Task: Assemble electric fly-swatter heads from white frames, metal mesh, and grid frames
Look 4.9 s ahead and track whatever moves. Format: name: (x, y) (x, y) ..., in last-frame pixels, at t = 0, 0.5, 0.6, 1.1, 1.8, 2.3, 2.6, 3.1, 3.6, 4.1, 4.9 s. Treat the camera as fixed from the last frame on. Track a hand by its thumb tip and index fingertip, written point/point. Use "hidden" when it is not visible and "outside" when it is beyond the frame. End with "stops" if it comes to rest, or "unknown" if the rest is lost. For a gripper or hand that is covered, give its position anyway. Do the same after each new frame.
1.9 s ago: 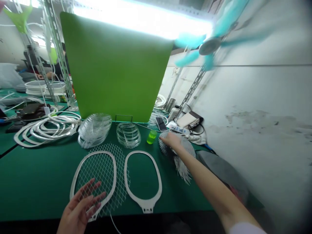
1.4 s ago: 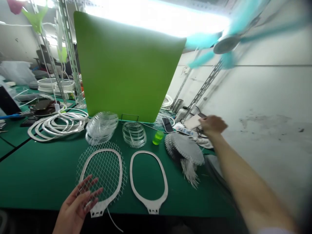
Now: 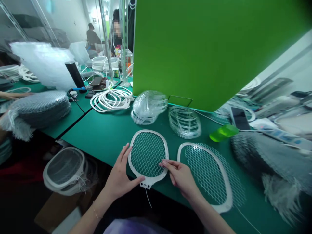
diamond metal mesh with white wire: (214, 174) (214, 174) (214, 174) (214, 174) (210, 178) (196, 177) stops
clear plastic grid frame: hidden hidden hidden hidden hidden hidden hidden (156, 106) (153, 106) (167, 116) (144, 152)
clear plastic grid frame: hidden hidden hidden hidden hidden hidden hidden (187, 120) (186, 121) (187, 121) (206, 178)
left hand: (142, 175)/(133, 146) (142, 179)/(142, 159) (142, 179)/(142, 160) (181, 203)/(187, 184) (187, 206)/(189, 194) (189, 205)/(187, 172) (189, 208)/(188, 184) (150, 115)/(154, 105) (146, 106)/(150, 106) (128, 138)/(152, 136) (127, 174)/(137, 173)
right hand: (162, 160)/(162, 161) (167, 159)/(167, 160) (165, 163)/(164, 156) (236, 171)/(239, 173) (233, 186)/(231, 184) (216, 187)/(216, 186) (227, 190)/(224, 191) (194, 137)/(185, 131) (196, 133)/(185, 127) (192, 132)/(182, 128) (206, 188)/(195, 174)

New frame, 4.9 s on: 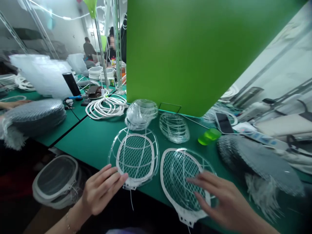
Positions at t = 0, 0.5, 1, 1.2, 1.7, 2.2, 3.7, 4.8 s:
clear plastic grid frame: (193, 179) (192, 178) (192, 178) (192, 178) (192, 178) (192, 178) (192, 178) (190, 186)
left hand: (117, 178)/(127, 176) (136, 155)/(137, 141) (140, 145)/(138, 140) (141, 147)/(138, 140) (142, 148)/(139, 141) (142, 149)/(140, 140) (129, 177)/(140, 146) (187, 161)/(188, 152)
right hand: (191, 188)/(181, 175) (145, 135)/(145, 138) (145, 137)/(144, 137) (141, 136)/(141, 137) (142, 135)/(141, 137) (141, 136)/(141, 139) (140, 178)/(139, 181) (197, 150)/(195, 154)

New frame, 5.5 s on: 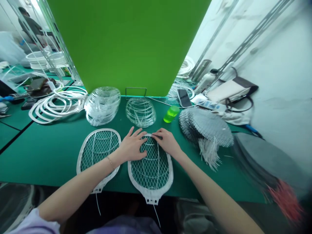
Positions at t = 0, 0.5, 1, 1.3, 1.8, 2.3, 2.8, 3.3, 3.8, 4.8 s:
left hand: (147, 152)/(148, 141) (148, 152)/(149, 141) (149, 152)/(149, 142) (149, 154)/(150, 142) (150, 154)/(149, 142) (150, 154)/(149, 141) (146, 153)/(148, 140) (146, 154)/(148, 140) (146, 156)/(149, 139) (147, 177)/(153, 152)
right hand: (152, 135)/(150, 135) (152, 136)/(149, 135) (152, 136)/(150, 135) (152, 136)/(149, 135) (152, 136)/(150, 137) (153, 135)/(152, 138) (151, 136)/(151, 138) (151, 135)/(152, 137) (153, 135)/(153, 138) (155, 194)/(155, 191)

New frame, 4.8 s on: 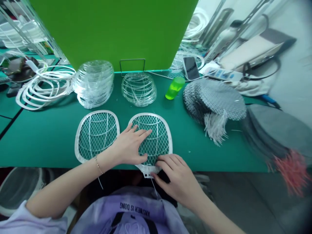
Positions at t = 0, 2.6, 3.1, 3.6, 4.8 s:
left hand: (147, 155)/(152, 131) (133, 169)/(127, 135) (135, 165)/(130, 137) (135, 166)/(137, 151) (148, 162)/(153, 152)

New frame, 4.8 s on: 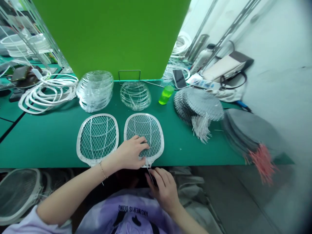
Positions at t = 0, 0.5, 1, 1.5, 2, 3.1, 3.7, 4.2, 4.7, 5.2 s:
left hand: (145, 158)/(149, 150) (147, 161)/(150, 150) (146, 162)/(149, 149) (145, 161)/(149, 149) (147, 161)/(151, 146) (148, 162)/(151, 145) (96, 167)/(106, 152) (102, 164)/(109, 159) (104, 169)/(110, 164) (104, 169)/(111, 165)
right hand: (150, 176)/(147, 170) (150, 171)/(144, 166) (146, 173)/(141, 173) (146, 176)/(142, 175) (155, 178)/(153, 170) (150, 175)/(143, 174) (123, 190)/(118, 179) (115, 169)/(107, 164) (116, 168)/(111, 170) (118, 175)/(110, 174)

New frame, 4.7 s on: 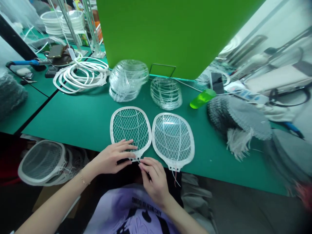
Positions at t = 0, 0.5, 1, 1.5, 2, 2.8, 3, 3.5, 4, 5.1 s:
white swatter frame: (131, 131) (131, 131) (131, 131) (131, 131) (143, 131) (173, 137) (173, 138) (173, 138) (175, 139) (175, 139)
diamond metal mesh with white wire: (131, 130) (131, 130) (131, 130) (131, 130) (143, 129) (173, 137) (173, 137) (173, 137) (175, 139) (175, 139)
clear plastic grid frame: (131, 130) (131, 130) (131, 130) (131, 130) (143, 129) (173, 137) (173, 137) (173, 137) (175, 139) (175, 139)
left hand: (131, 161)/(137, 158) (130, 161)/(137, 159) (131, 162)/(134, 160) (121, 169)/(129, 158) (115, 153)/(117, 145) (159, 136)/(156, 131) (160, 137)/(156, 132) (156, 135)/(154, 129) (171, 146)/(173, 131) (184, 137)/(176, 112)
right hand: (145, 164)/(140, 164) (144, 171)/(136, 167) (144, 170)/(139, 173) (131, 174)/(132, 168) (153, 155)/(153, 156) (197, 134)/(191, 128) (196, 135)/(193, 130) (194, 136)/(192, 132) (186, 142)/(196, 127) (177, 124)/(176, 112)

